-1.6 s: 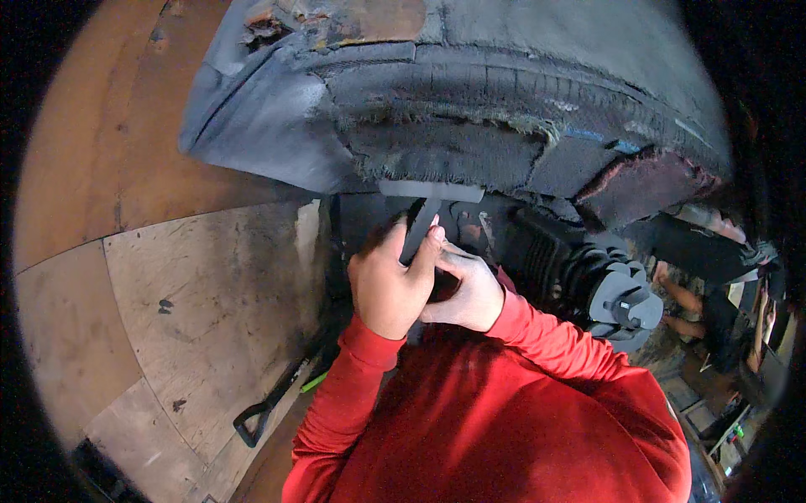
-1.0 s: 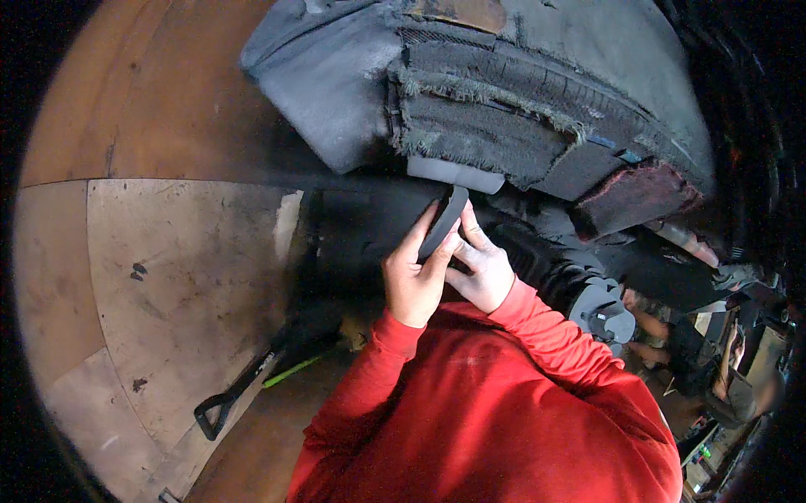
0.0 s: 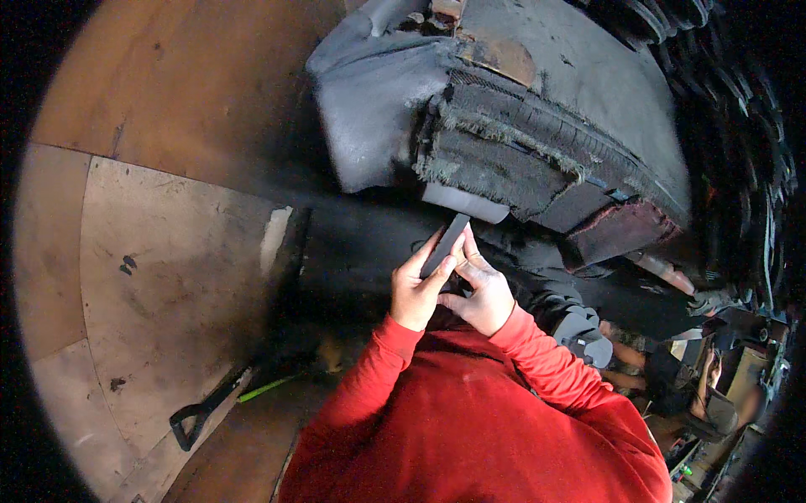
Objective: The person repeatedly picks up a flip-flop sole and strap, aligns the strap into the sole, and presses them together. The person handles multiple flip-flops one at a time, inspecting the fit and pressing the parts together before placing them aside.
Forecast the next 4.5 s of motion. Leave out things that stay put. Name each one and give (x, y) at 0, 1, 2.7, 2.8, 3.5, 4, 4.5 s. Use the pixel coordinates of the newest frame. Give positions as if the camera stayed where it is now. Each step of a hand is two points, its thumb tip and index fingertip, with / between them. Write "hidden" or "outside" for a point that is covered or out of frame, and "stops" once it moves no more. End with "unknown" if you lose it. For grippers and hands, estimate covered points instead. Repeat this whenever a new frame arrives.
black flip-flop with red-striped strap: (445, 248) (431, 243) (492, 314) (488, 308) (432, 245) (426, 247) (397, 290)
left hand: (449, 260)/(441, 231) (448, 234)/(436, 219) (421, 277)/(438, 253) (428, 276)/(438, 256) (432, 233)/(428, 211) (374, 260)/(366, 228) (321, 357)/(311, 332)
right hand: (440, 303)/(445, 243) (415, 294)/(429, 238) (542, 324)/(551, 282) (535, 323)/(547, 282) (416, 269)/(431, 234) (442, 280)/(414, 240) (500, 283)/(449, 269)

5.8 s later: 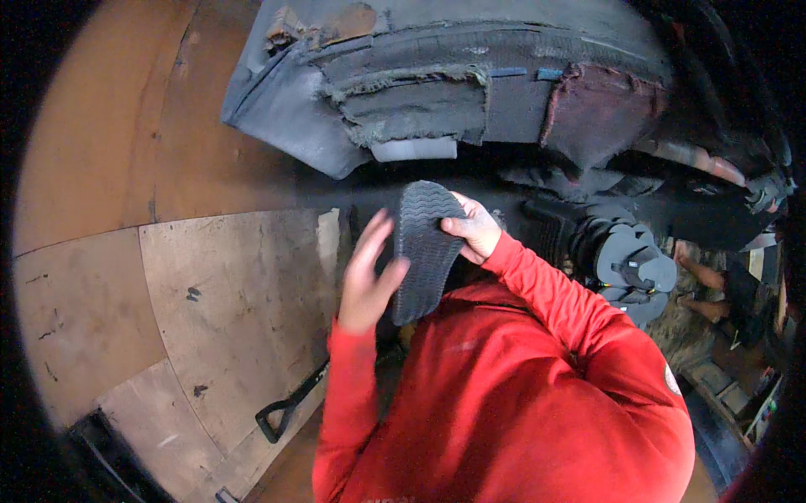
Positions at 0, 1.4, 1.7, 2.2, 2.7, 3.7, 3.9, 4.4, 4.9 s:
black flip-flop with red-striped strap: (426, 249) (425, 236) (444, 230) (467, 182) (168, 220) (379, 15) stops
black flip-flop with red-striped strap: hidden hidden hidden hidden hidden (423, 226) (416, 199) (420, 192) (421, 200)
left hand: (404, 259)/(396, 228) (397, 254)/(381, 234) (422, 204)/(418, 192) (427, 201)/(418, 185) (234, 288)/(212, 265) (429, 221)/(414, 201) (429, 192)/(407, 174) (432, 177)/(423, 178) (431, 185)/(425, 178)
right hand: (439, 222)/(424, 198) (439, 192)/(427, 189) (438, 188)/(423, 185) (466, 218)/(448, 184) (663, 186)/(724, 134) (432, 280)/(428, 212) (425, 247)/(420, 192) (428, 231)/(424, 195) (431, 246)/(422, 200)

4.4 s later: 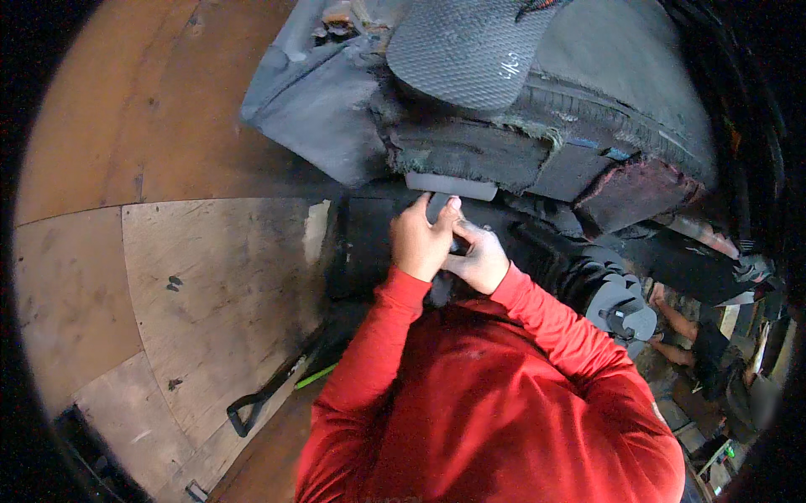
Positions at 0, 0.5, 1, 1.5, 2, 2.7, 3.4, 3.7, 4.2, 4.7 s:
black flip-flop with red-striped strap: (438, 220) (438, 229) (451, 227) (430, 229) (442, 238) (438, 242) (445, 236) (435, 254) (422, 286) (443, 229)
left hand: (453, 206)/(440, 202) (450, 214)/(443, 204) (444, 241)/(435, 209) (440, 230)/(426, 207) (440, 262)/(426, 229) (445, 257)/(426, 214) (443, 244)/(431, 207) (423, 288)/(405, 240) (420, 354)/(388, 304) (447, 222)/(436, 201)
right hand: (436, 257)/(437, 219) (436, 273)/(435, 224) (446, 266)/(436, 234) (425, 277)/(421, 239) (443, 268)/(425, 254) (445, 209)/(427, 195) (463, 223)/(448, 242) (451, 224)/(438, 206) (438, 245)/(435, 199) (463, 225)/(443, 240)

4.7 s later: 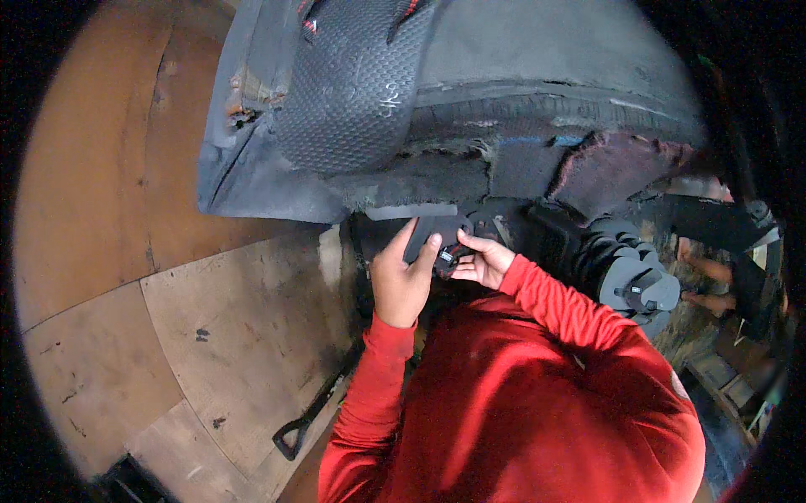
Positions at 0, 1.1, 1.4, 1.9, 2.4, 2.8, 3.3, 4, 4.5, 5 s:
black flip-flop with red-striped strap: (432, 243) (419, 284) (421, 289) (440, 240) (418, 240) (407, 294) (424, 284) (413, 294) (442, 257) (436, 233)
left hand: (432, 237)/(419, 217) (435, 288)/(413, 235) (440, 250)/(427, 213) (446, 257)/(418, 227) (424, 245)/(414, 225) (410, 255)/(402, 227) (438, 218)/(437, 223) (420, 270)/(412, 224) (444, 263)/(433, 214) (439, 236)/(415, 215)
right hand: (458, 230)/(443, 248) (437, 298)/(438, 212) (431, 287)/(421, 217) (438, 256)/(435, 223) (424, 286)/(413, 242) (415, 318)/(391, 244) (432, 248)/(428, 220) (421, 302)/(425, 217) (444, 281)/(449, 203) (436, 257)/(430, 228)

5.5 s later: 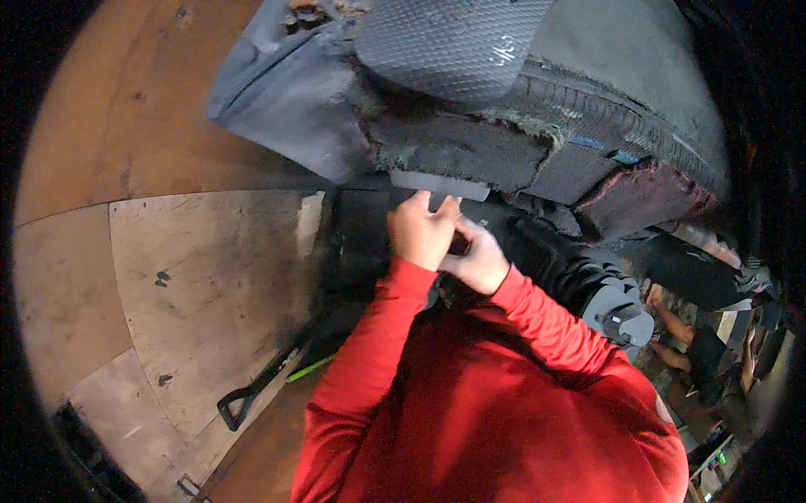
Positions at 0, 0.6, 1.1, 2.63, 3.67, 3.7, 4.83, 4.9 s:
black flip-flop with red-striped strap: (441, 226) (435, 227) (410, 236) (415, 224) (396, 233) (397, 232) (400, 285) (411, 278)
left hand: (459, 196)/(435, 196) (412, 260)/(401, 234) (394, 277)/(379, 250) (423, 230)/(415, 210) (406, 266)/(387, 227) (410, 249)/(393, 211) (375, 364)/(359, 340) (393, 357)/(378, 332)
right hand: (425, 262)/(431, 212) (440, 264)/(472, 212) (424, 232)/(450, 201) (447, 207)/(439, 199) (423, 204)/(417, 180) (422, 196)/(409, 181) (420, 286)/(453, 206) (429, 280)/(456, 205)

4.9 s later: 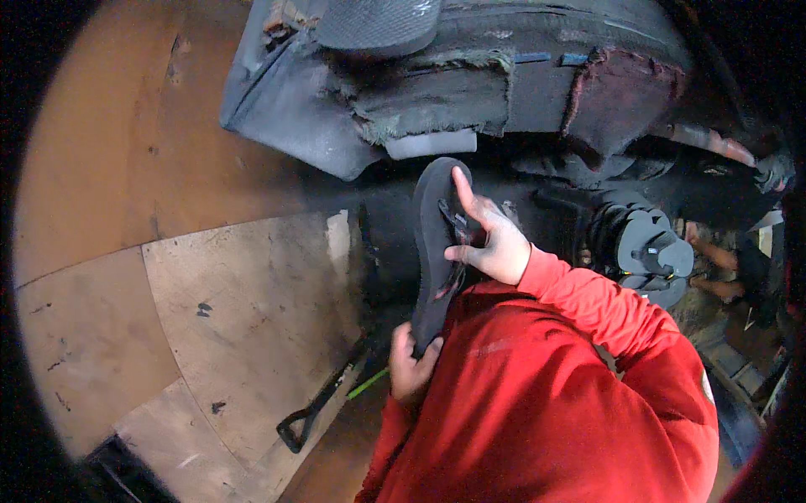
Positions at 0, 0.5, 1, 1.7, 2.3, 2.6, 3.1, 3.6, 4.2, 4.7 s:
black flip-flop with red-striped strap: (437, 251) (433, 203) (450, 244) (435, 267) (465, 197) (444, 195) (463, 191) (404, 213) (504, 209) (396, 256)
left hand: (438, 336)/(420, 316) (442, 197)/(424, 180) (462, 183)/(449, 167) (444, 205)/(435, 178) (471, 224)/(450, 170) (449, 186)/(428, 167) (453, 185)/(450, 170) (370, 292)/(348, 263) (409, 227)/(417, 206) (375, 353)/(342, 339)
right hand: (454, 249)/(457, 168) (439, 265)/(420, 209) (461, 220)/(443, 181) (450, 239)/(433, 188) (481, 238)/(457, 180) (455, 253)/(437, 205) (486, 230)/(455, 192) (410, 286)/(365, 283) (571, 210)/(561, 188) (445, 194)/(422, 180)

